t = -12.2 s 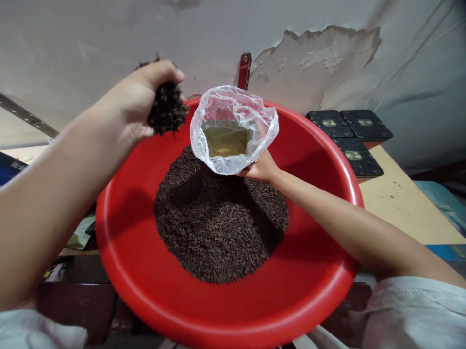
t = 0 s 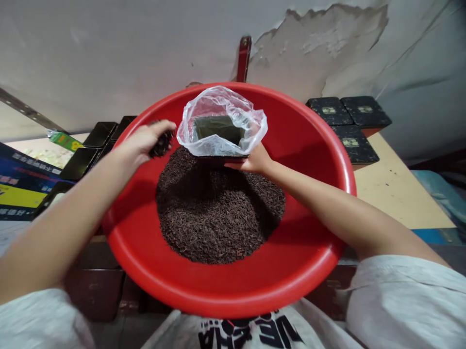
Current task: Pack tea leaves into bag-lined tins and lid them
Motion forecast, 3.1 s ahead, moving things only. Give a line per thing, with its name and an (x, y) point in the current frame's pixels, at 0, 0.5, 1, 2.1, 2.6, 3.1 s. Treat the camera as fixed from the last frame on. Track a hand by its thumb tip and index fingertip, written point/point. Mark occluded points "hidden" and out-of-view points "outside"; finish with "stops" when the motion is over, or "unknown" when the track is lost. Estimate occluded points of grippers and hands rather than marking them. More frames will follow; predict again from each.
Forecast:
red tin lined with a clear plastic bag: (220, 127) (227, 134) (227, 131) (204, 132) (212, 142) (213, 142)
handful of dark tea leaves: (161, 143) (217, 91) hidden hidden hidden hidden
left hand: (179, 125)/(172, 131) (244, 83)/(231, 88) (224, 129)/(225, 126) (204, 174)/(188, 138) (206, 174)/(185, 141) (206, 176)/(190, 145)
right hand: (224, 167)/(228, 133) (224, 168)/(234, 117) (223, 169)/(232, 120) (227, 180)/(224, 135) unknown

